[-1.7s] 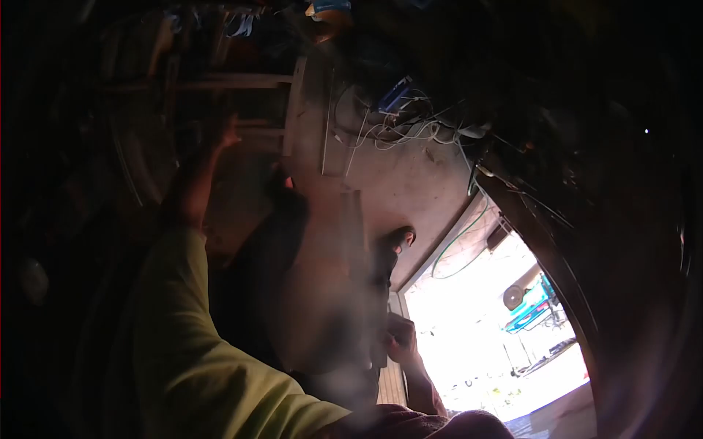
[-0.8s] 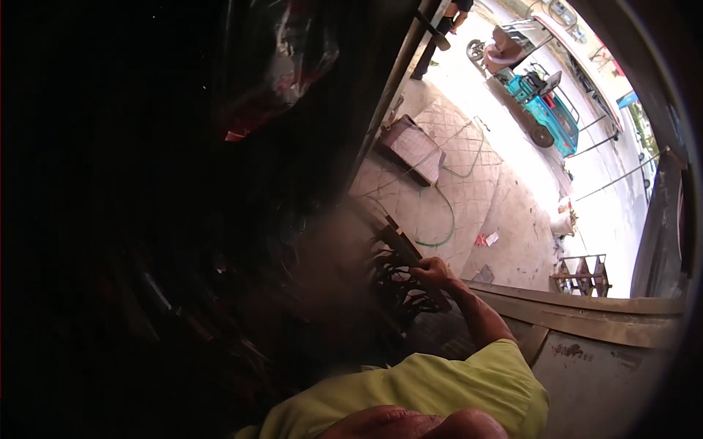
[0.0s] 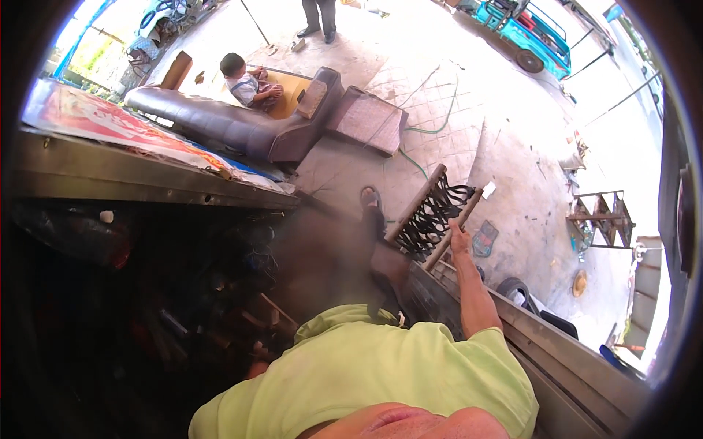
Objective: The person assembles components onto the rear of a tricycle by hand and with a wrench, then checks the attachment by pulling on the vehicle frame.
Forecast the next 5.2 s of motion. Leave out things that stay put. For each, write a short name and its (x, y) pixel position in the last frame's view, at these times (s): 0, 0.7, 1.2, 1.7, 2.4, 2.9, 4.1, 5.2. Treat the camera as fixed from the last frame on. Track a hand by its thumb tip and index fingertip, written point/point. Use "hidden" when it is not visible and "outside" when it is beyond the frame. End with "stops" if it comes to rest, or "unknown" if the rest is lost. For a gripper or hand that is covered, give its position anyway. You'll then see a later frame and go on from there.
wooden folding stool with black webbing: (434, 217) (508, 199) (526, 155) (519, 100) (470, 50) (413, 16) (297, 40) (297, 40)
wooden folding stool with black webbing: (264, 327) (327, 225) (386, 175) (421, 140) (421, 86) (401, 61) (409, 40) (356, 18)
left hand: (271, 260)/(274, 263) (337, 168)/(339, 176) (370, 130)/(372, 138) (386, 114)/(389, 119) (400, 82)/(403, 85) (386, 67)/(387, 68) (401, 54)/(399, 53) (343, 33)/(342, 30)
right hand: (448, 220)/(448, 225) (524, 200)/(518, 204) (534, 151)/(531, 158) (530, 95)/(525, 102) (476, 41)/(471, 48) (418, 6)/(416, 11) (361, 5)/(362, 10) (402, 3)/(404, 5)

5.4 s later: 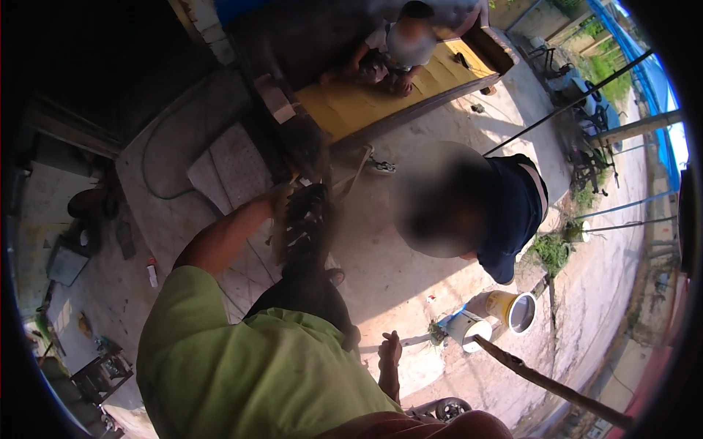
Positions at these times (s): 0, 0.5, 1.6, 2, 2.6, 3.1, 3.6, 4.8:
wooden folding stool with black webbing: (308, 219) (277, 231) (283, 259) (324, 303) (392, 324) (396, 310) stops
left hand: (297, 183)/(308, 189) (261, 204)/(271, 210) (269, 208)/(276, 220) (324, 261)/(326, 274) (395, 298)/(394, 306) (388, 296)/(382, 300) (365, 319)/(363, 318) (404, 346)/(403, 343)
right hand: (395, 333)/(383, 335) (380, 336)/(374, 337) (322, 376)/(317, 374) (299, 401)/(294, 399) (253, 396)/(246, 392) (284, 400)/(278, 396) (279, 403)/(276, 400) (370, 381)/(370, 378)

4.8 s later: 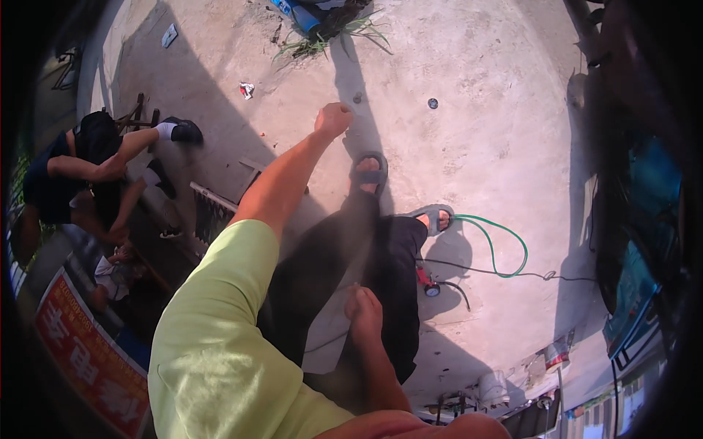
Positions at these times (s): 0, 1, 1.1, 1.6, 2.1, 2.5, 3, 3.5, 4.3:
long metal bolt: hidden (389, 345) (390, 400) outside outside outside outside outside outside
left hand: (352, 115)/(349, 115) (396, 324)/(400, 322) (393, 393)/(397, 392) outside outside outside outside outside outside
right hand: (360, 291)/(348, 290) (396, 361)/(383, 359) (396, 397)/(384, 400) outside outside outside outside outside outside

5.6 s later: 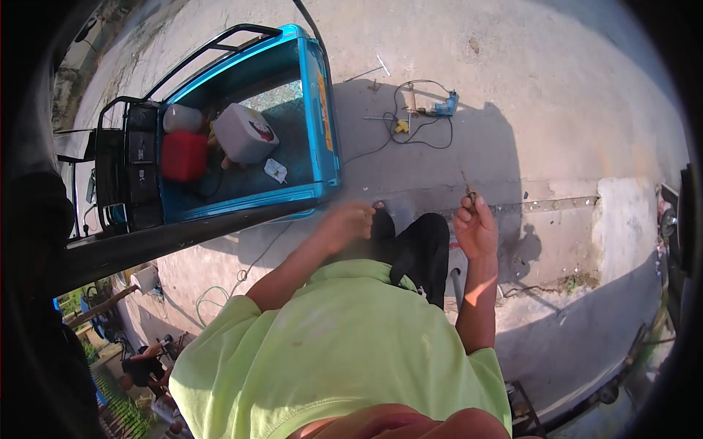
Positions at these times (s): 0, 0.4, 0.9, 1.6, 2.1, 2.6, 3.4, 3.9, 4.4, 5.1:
long metal bolt: (467, 187) (513, 128) (538, 46) outside outside (359, 40) (333, 69) stops
small metal nut and washers: (470, 204) (519, 146) (548, 58) outside (401, 3) (364, 27) hidden hidden hidden hidden
left hand: (360, 213)/(371, 213) (414, 131)/(422, 131) (498, 57)/(504, 59) outside outside (366, 38)/(363, 38) (339, 67)/(337, 69) (337, 70)/(334, 72) stops
right hand: (480, 201)/(472, 193) (524, 138)/(517, 135) (546, 52)/(539, 50) outside outside (359, 28)/(361, 32) (330, 70)/(332, 70) (332, 68)/(334, 66) (333, 70)/(336, 68) (335, 74)/(334, 76)

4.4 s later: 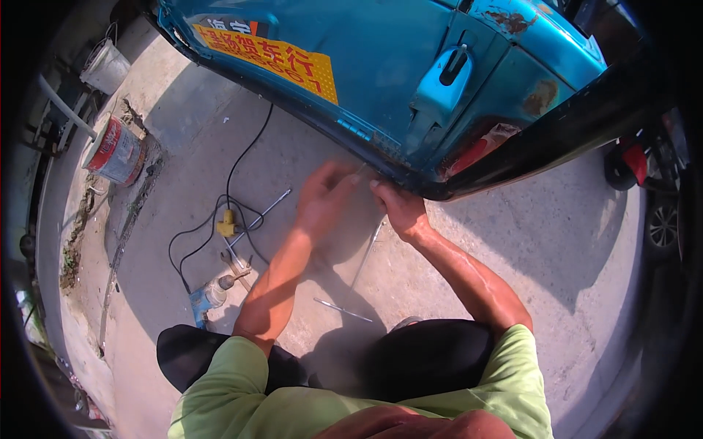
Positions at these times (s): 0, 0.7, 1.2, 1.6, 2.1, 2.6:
right hand: (374, 184)/(378, 199) (368, 184)/(371, 183) (378, 172)/(378, 162) (387, 158)/(386, 162) (382, 158)/(379, 161) (381, 159)/(377, 165)

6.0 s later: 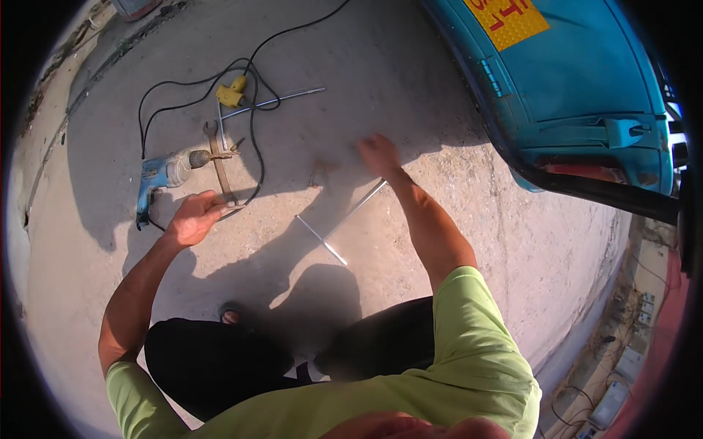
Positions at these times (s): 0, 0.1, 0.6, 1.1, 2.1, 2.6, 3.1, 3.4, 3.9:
long metal bolt: (233, 210) (245, 216) (319, 250) (365, 276) (452, 132) hidden hidden hidden hidden
left hand: (213, 206)/(210, 207) (234, 217)/(228, 213) (303, 259)/(291, 259) (354, 272)/(342, 286) (448, 137)/(445, 138) (469, 103)/(462, 112) (476, 92)/(471, 101) (472, 94)/(467, 106) (453, 67)/(465, 93)
right hand: (360, 140)/(363, 137) (376, 148)/(373, 148) (491, 155)/(483, 138) (506, 149)/(492, 137) (537, 195)/(528, 191) (555, 180)/(564, 182) (571, 173)/(574, 175) (565, 176)/(568, 176) (562, 175)/(563, 173)

